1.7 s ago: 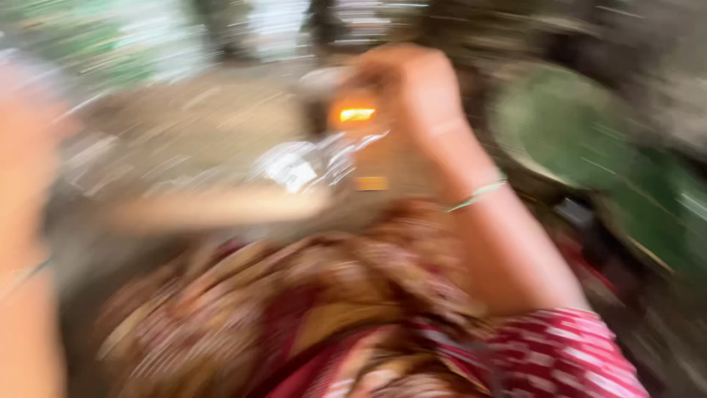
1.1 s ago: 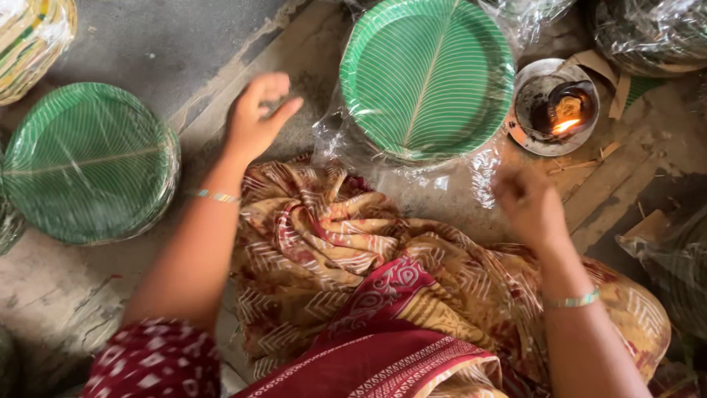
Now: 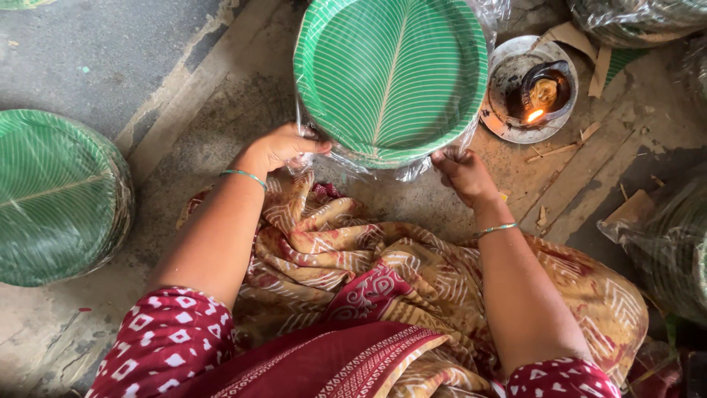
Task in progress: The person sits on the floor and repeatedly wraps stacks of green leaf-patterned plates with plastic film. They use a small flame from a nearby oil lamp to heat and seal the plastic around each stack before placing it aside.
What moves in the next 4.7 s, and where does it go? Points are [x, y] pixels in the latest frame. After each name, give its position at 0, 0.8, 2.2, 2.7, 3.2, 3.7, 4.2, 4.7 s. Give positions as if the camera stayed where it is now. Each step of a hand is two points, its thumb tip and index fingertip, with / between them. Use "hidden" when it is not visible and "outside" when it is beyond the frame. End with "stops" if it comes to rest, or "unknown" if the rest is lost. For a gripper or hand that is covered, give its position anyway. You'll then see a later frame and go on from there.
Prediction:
plastic-wrapped stack of green leaf-patterned plates: [391, 80] [552, 199] [397, 133] [409, 180] [419, 179] [435, 204] [429, 193] [423, 176]
left hand: [324, 147]/[324, 146] [324, 26]/[336, 10] [332, 64]/[335, 65] [404, 78]/[402, 87] [420, 75]/[418, 84] [431, 114]/[430, 117] [353, 111]/[360, 118] [374, 137]/[366, 110]
right hand: [436, 156]/[437, 162] [631, 128]/[625, 83] [500, 147]/[491, 146] [505, 155]/[509, 149] [514, 153]/[528, 157] [478, 174]/[484, 141] [508, 142]/[501, 141] [515, 156]/[510, 154]

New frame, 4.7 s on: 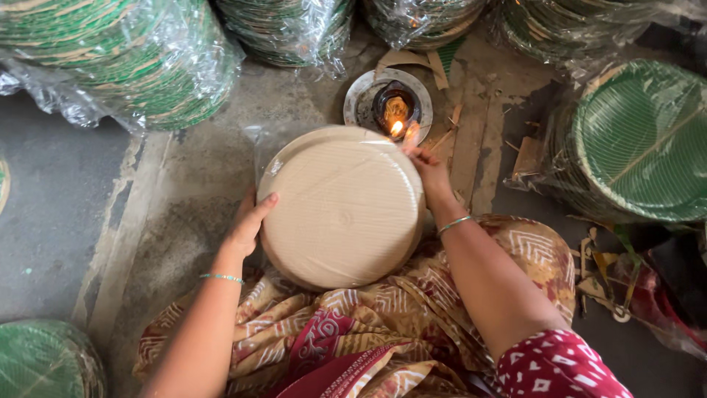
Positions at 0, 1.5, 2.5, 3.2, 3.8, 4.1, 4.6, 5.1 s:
plastic-wrapped stack of green leaf-patterned plates: [342, 207] [275, 170] [297, 221] [380, 218] [317, 216] [333, 214] [336, 214] [309, 218]
left hand: [277, 198]/[271, 179] [322, 241]/[344, 213] [148, 247]/[147, 239] [203, 197]/[205, 174] [235, 161]/[242, 159] [267, 155]/[272, 153] [263, 157]/[270, 157] [260, 157]/[267, 156]
right hand: [411, 154]/[407, 153] [377, 159]/[351, 160] [426, 152]/[420, 137] [398, 147]/[389, 151] [390, 153]/[386, 155] [403, 158]/[403, 153] [399, 154]/[411, 149] [370, 184]/[368, 154]

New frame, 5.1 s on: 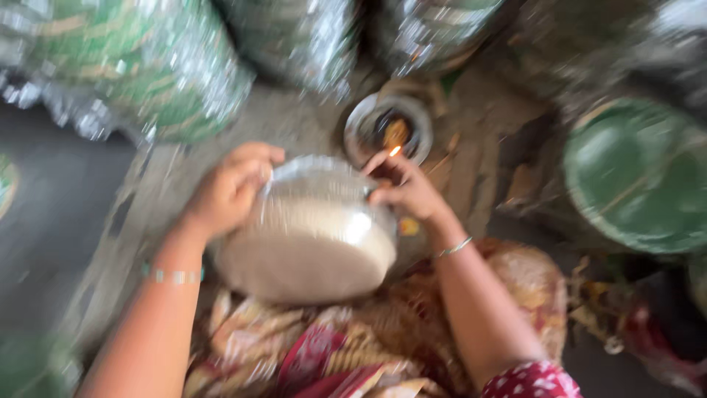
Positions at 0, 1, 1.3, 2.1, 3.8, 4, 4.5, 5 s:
plastic-wrapped stack of green leaf-patterned plates: [306, 232] [343, 219] [330, 222] [336, 268] hidden hidden hidden hidden
plastic-wrapped stack of green leaf-patterned plates: [635, 177] [635, 177] [635, 177] [635, 177] [635, 177] [664, 167] [628, 170] [594, 166]
left hand: [262, 172]/[269, 171] [251, 193]/[284, 195] [238, 199]/[269, 200] [220, 245]/[228, 228] [314, 237]/[310, 203] [322, 271]/[326, 235] [410, 290]/[413, 249] [378, 305]/[383, 272]
right hand: [367, 202]/[365, 173] [415, 165]/[408, 166] [398, 166]/[392, 173] [411, 183]/[389, 197] [621, 152]/[669, 104] [577, 225]/[610, 195] [567, 199]/[578, 183] [604, 255]/[613, 252]

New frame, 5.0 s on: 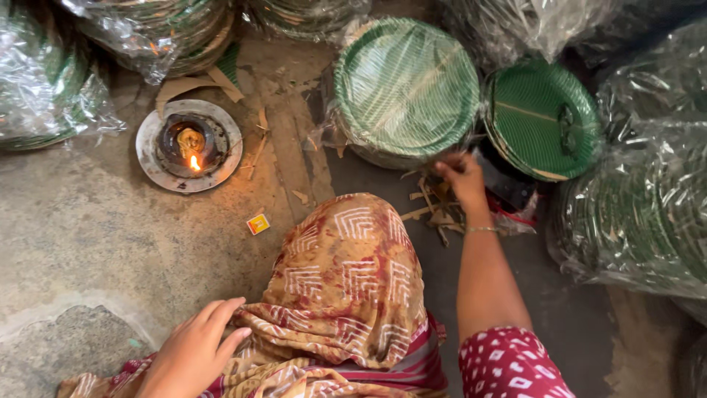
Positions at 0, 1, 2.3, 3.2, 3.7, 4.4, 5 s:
plastic-wrapped stack of green leaf-patterned plates: [405, 93] [406, 181] outside [81, 279] [46, 277] outside outside
left hand: [248, 328]/[243, 293] [404, 153]/[374, 79] unknown
right hand: [440, 165]/[447, 159] [414, 124]/[417, 125] [118, 135]/[145, 147] [165, 283]/[191, 263] [156, 244]/[168, 248] [164, 254]/[152, 248] [183, 256]/[166, 260]

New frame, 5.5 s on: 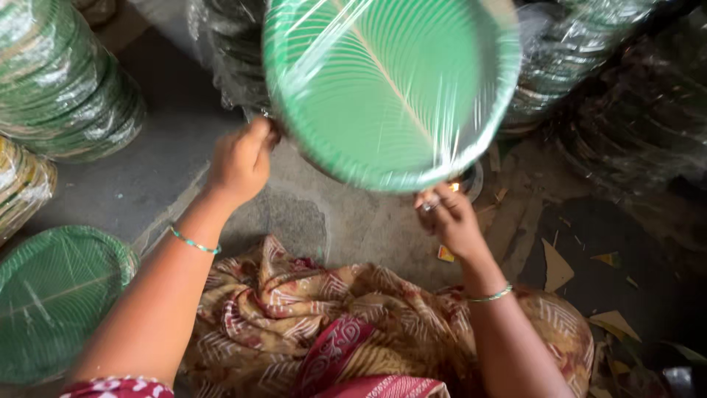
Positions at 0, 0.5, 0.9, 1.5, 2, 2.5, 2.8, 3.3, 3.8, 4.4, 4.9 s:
plastic-wrapped stack of green leaf-patterned plates: [389, 83] [374, 229] [380, 234] [367, 222] [385, 237] [378, 241] [400, 238] [384, 237] [372, 227] [396, 246] [345, 190]
left hand: [270, 138]/[279, 132] [348, 156]/[348, 164] [364, 158]/[362, 165] [354, 148]/[358, 155] [373, 172]/[372, 174] [338, 142]/[342, 155] [325, 205]/[326, 221] [342, 215]/[331, 195] [324, 212]/[310, 177] [346, 304]/[335, 210] [347, 258]/[391, 254]
right hand: [429, 186]/[423, 200] [453, 193]/[447, 196] [452, 206]/[461, 207] [435, 221]/[445, 197] [408, 185]/[407, 181] [388, 193]/[387, 189] [469, 189]/[464, 185] [455, 205]/[448, 207] [447, 202]/[447, 202] [464, 193]/[421, 175] [439, 204]/[423, 203]

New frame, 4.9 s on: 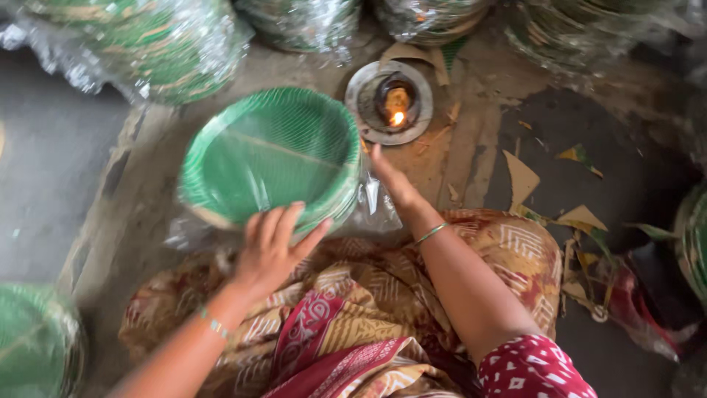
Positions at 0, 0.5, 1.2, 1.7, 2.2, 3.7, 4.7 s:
plastic-wrapped stack of green leaf-patterned plates: [273, 164] [295, 178] [351, 249] [313, 230] [293, 173] [296, 212] [356, 203]
left hand: [293, 237]/[333, 223] [262, 261]/[258, 239] [153, 201]/[148, 190] [156, 161]/[161, 157] [198, 135]/[203, 129] [239, 141]/[244, 141] [264, 179]/[283, 186]
right hand: [381, 150]/[368, 151] [371, 219]/[370, 213] [449, 152]/[439, 140] [437, 144]/[420, 135] [401, 151]/[393, 147] [344, 166]/[334, 150] [422, 147]/[417, 145]

